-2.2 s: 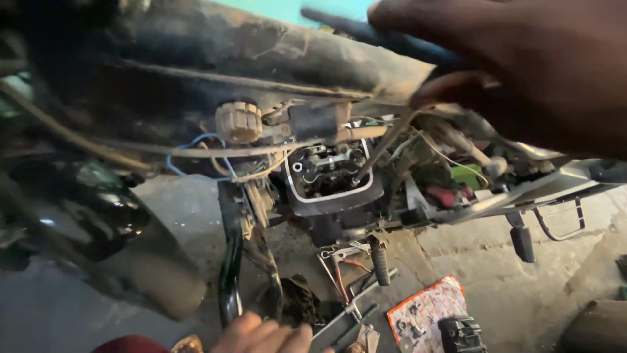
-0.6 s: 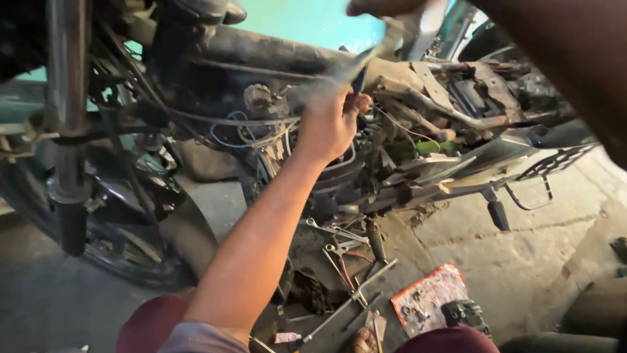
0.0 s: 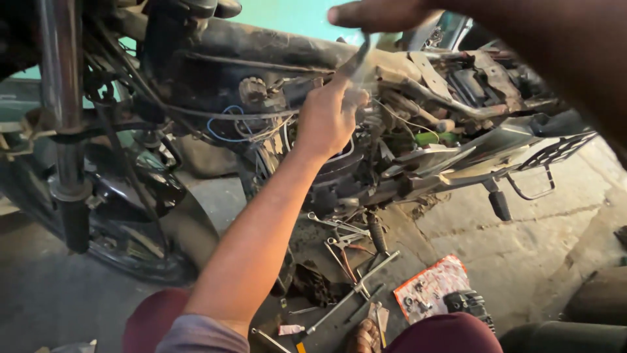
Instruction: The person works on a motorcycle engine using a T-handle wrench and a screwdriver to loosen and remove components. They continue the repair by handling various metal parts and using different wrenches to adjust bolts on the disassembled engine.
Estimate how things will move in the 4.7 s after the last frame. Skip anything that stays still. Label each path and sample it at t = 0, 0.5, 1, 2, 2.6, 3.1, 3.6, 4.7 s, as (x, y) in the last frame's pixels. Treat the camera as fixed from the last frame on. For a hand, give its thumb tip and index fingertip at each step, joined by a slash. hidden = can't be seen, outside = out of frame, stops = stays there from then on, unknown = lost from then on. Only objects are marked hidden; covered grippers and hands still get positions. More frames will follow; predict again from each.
T-handle socket wrench with blue grip: (361, 71) (354, 77) (364, 94) (368, 82) (359, 86) (355, 95) (347, 81) (351, 102)
left hand: (354, 99)/(359, 63) (356, 96)/(358, 68) (362, 110)/(366, 88) (361, 104)/(367, 75) (358, 104)/(361, 76) (361, 108)/(360, 102) (344, 109)/(346, 101) (341, 126)/(345, 112)
right hand: (343, 28)/(351, 29) (331, 53)/(365, 65) (372, 47)/(347, 29) (362, 74)/(364, 43) (352, 74)/(342, 32) (357, 88)/(360, 58) (363, 73)/(351, 56) (349, 80)/(321, 8)

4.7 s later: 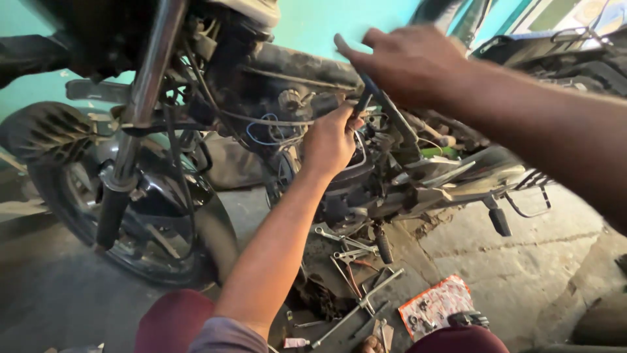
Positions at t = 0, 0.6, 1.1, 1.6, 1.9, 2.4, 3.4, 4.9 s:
T-handle socket wrench with blue grip: (364, 98) (355, 101) (341, 113) (372, 113) (325, 106) (334, 111) (348, 101) (342, 115)
left hand: (355, 121)/(358, 109) (352, 119)/(356, 108) (294, 66)/(281, 47) (297, 111)/(302, 52) (312, 125)/(318, 103) (339, 125)/(337, 107) (343, 122)/(344, 106) (338, 134)/(340, 116)
right hand: (365, 77)/(345, 23) (358, 78)/(348, 51) (348, 97)/(347, 76) (389, 80)/(390, 60) (340, 94)/(317, 77) (345, 107)/(306, 92) (368, 96)/(358, 75) (334, 89)/(326, 48)

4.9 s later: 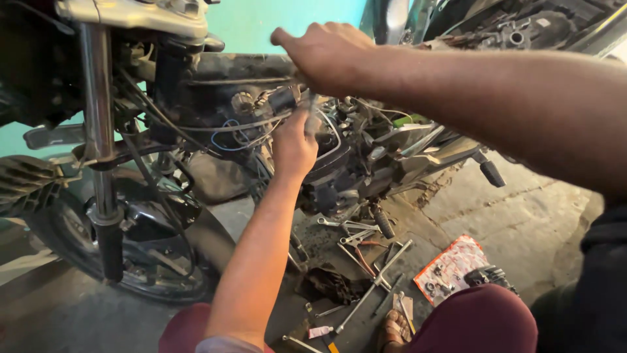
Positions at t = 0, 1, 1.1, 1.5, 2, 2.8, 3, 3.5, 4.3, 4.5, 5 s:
T-handle socket wrench with blue grip: (312, 104) (311, 90) (315, 93) (315, 92) (315, 98) (313, 95) (313, 101) (311, 90) (308, 99) (308, 94) (305, 99)
left hand: (313, 123)/(311, 105) (318, 123)/(315, 105) (318, 124)/(314, 104) (316, 124)/(313, 107) (320, 124)/(318, 106) (316, 127)/(315, 113) (315, 127)/(311, 117) (319, 125)/(316, 115) (316, 128)/(314, 115) stops
right hand: (296, 79)/(279, 42) (319, 87)/(316, 68) (336, 90)/(311, 76) (333, 97)/(309, 74) (307, 66)/(294, 42) (306, 85)/(294, 54) (302, 73)/(290, 53) (325, 67)/(301, 62) (292, 85)/(289, 42) (315, 76)/(284, 84) (288, 96)/(301, 66)

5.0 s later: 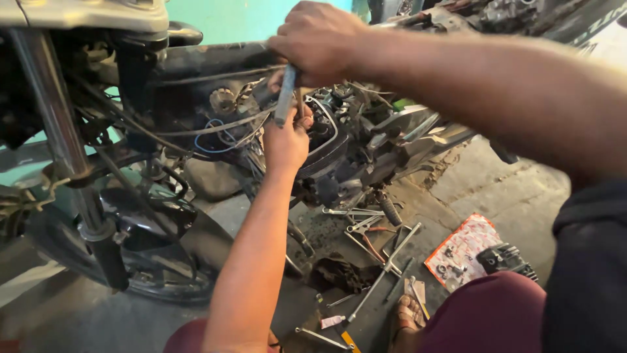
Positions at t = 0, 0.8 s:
right hand: (277, 90)/(289, 55) (266, 78)/(277, 54)

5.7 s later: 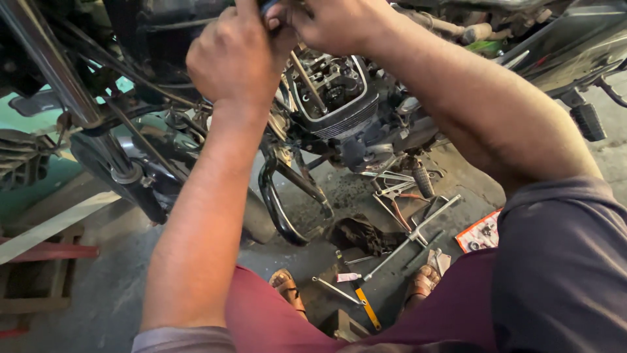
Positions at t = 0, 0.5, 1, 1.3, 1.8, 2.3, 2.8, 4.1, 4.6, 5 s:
T-handle socket wrench with blue grip: (294, 59) (295, 63) (298, 59) (287, 78) (303, 29) (313, 39) (327, 28) hidden hidden (330, 43)
left hand: (288, 24)/(247, 9) (291, 19)/(255, 6) (290, 22)/(259, 11) (296, 108)/(281, 101) (324, 68)/(318, 60) (333, 80)/(331, 76) (338, 75)/(337, 68) unknown
right hand: (283, 14)/(277, 13) (279, 23)/(281, 10) (276, 19)/(279, 14) (261, 46)/(255, 9) outside (300, 31)/(287, 11) (306, 12)/outside unknown

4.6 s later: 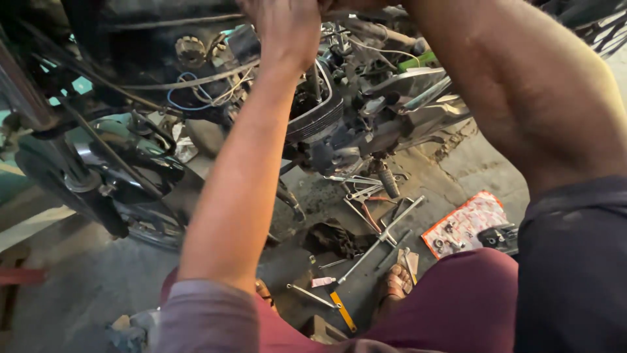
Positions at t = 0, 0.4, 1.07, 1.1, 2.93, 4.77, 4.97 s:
T-handle socket wrench with blue grip: hidden (310, 49) (357, 35) (356, 34) (315, 32) (312, 62) (307, 65)

